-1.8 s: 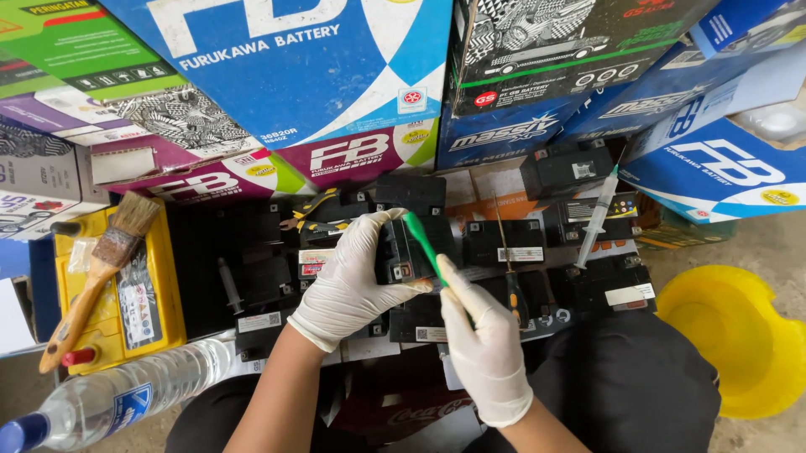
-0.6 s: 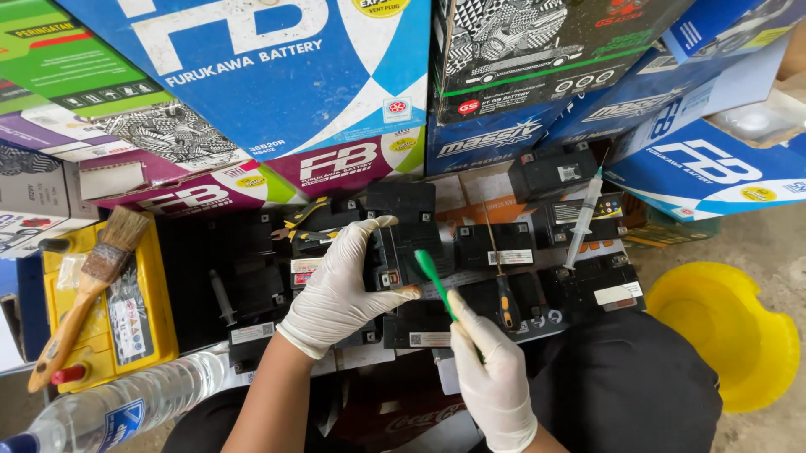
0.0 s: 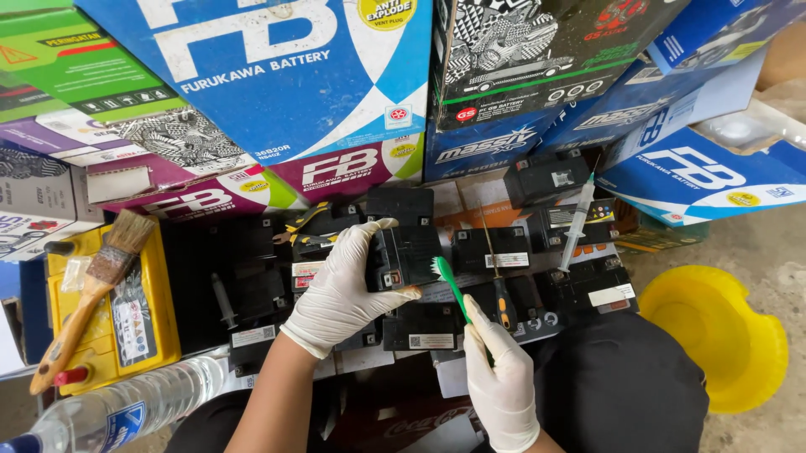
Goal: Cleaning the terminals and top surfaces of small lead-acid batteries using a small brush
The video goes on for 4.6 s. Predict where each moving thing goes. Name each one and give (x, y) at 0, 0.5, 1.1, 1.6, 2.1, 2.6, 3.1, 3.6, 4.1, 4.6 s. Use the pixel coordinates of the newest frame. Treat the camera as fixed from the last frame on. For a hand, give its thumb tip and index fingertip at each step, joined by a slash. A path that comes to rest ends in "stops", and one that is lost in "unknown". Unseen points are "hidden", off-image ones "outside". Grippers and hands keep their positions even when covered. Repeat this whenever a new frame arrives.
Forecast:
green toothbrush: (458, 297) (452, 267) (461, 260) (433, 297) (428, 297) (426, 311) (414, 316) (427, 315) (435, 316) (439, 285)
small black battery with red label: (404, 257) (403, 258) (396, 250) (386, 294) (373, 289) (368, 289) (372, 276) (377, 269) (372, 266) (364, 256)
left hand: (416, 294)/(392, 222) (414, 293)/(389, 222) (404, 269)/(371, 214) (328, 247)/(380, 236) (314, 243)/(378, 234) (312, 243)/(376, 235) (318, 240)/(368, 227) (322, 238)/(375, 232) (317, 237)/(366, 222) (304, 236)/(363, 237)
right hand: (465, 335)/(465, 301) (464, 307)/(461, 271) (476, 298)/(471, 265) (452, 321)/(448, 292) (453, 323)/(448, 293) (452, 334)/(443, 304) (445, 340)/(435, 310) (448, 346)/(440, 309) (457, 344)/(449, 311) (455, 323)/(451, 291)

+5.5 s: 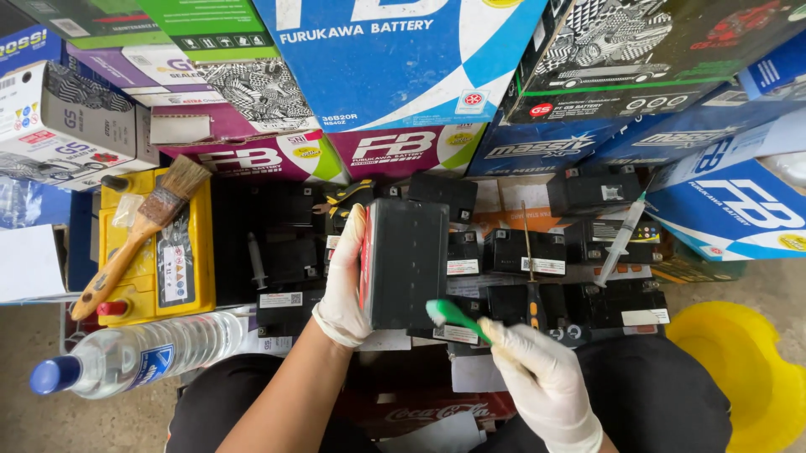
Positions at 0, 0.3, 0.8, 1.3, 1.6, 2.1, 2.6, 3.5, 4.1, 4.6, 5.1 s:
green toothbrush: (471, 326) (487, 281) (476, 291) (476, 290) (475, 273) (473, 269) (478, 254) (471, 251) (457, 250) (450, 292) (495, 255)
small black battery with red label: (404, 264) (422, 286) (426, 278) (440, 284) (432, 278) (422, 263) (425, 259) (431, 252) stops
left hand: (359, 212)/(419, 216) (381, 226)/(436, 238) (387, 223)/(427, 227) (401, 229)/(441, 235) (397, 228)/(423, 219) (409, 223)/(413, 226) (422, 216)/(394, 214) (409, 198)/(417, 209) (382, 212)/(405, 193) (379, 213)/(403, 191) (377, 210)/(408, 197)
right hand: (493, 349)/(491, 318) (505, 321)/(506, 286) (493, 328)/(494, 291) (491, 323)/(492, 287) (491, 310)/(492, 276) (494, 302)/(492, 272) (492, 288)/(489, 256) (495, 274)/(479, 248) (482, 274)/(466, 248) (479, 303)/(458, 285) (522, 273)/(499, 257)

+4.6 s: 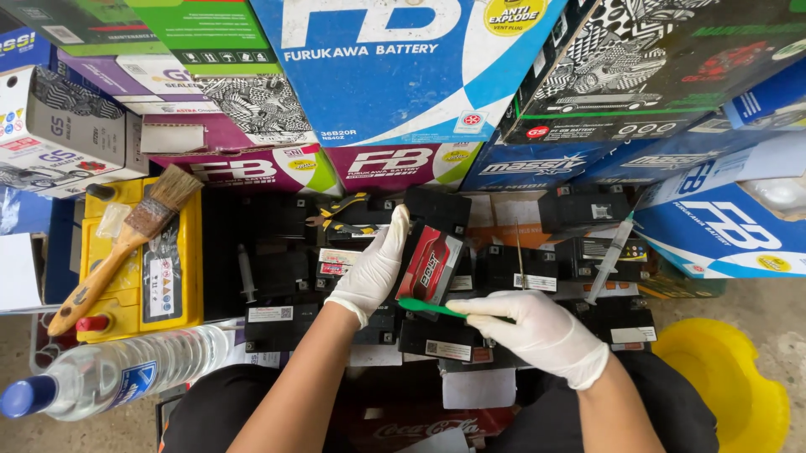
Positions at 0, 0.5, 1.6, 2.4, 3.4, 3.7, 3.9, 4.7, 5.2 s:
green toothbrush: (445, 311) (489, 275) (454, 254) (447, 248) (465, 238) (491, 232) (471, 243) (493, 247) (490, 253)
small black battery with red label: (427, 266) (422, 269) (424, 275) (427, 268) (431, 270) (440, 262) (440, 247) (449, 257) (438, 260)
left hand: (373, 228)/(398, 207) (371, 226)/(403, 213) (415, 199)/(403, 218) (416, 207)/(405, 217) (443, 251)/(423, 231) (457, 270)/(421, 212) (453, 274)/(423, 203) (456, 295)/(454, 211) (410, 275)/(380, 209)
right hand: (474, 322)/(453, 304) (516, 293)/(494, 277) (477, 274)/(460, 253) (474, 273)/(459, 253) (487, 266)/(478, 238) (503, 260)/(499, 230) (494, 271)/(483, 243) (511, 270)/(502, 249) (510, 281)/(505, 250)

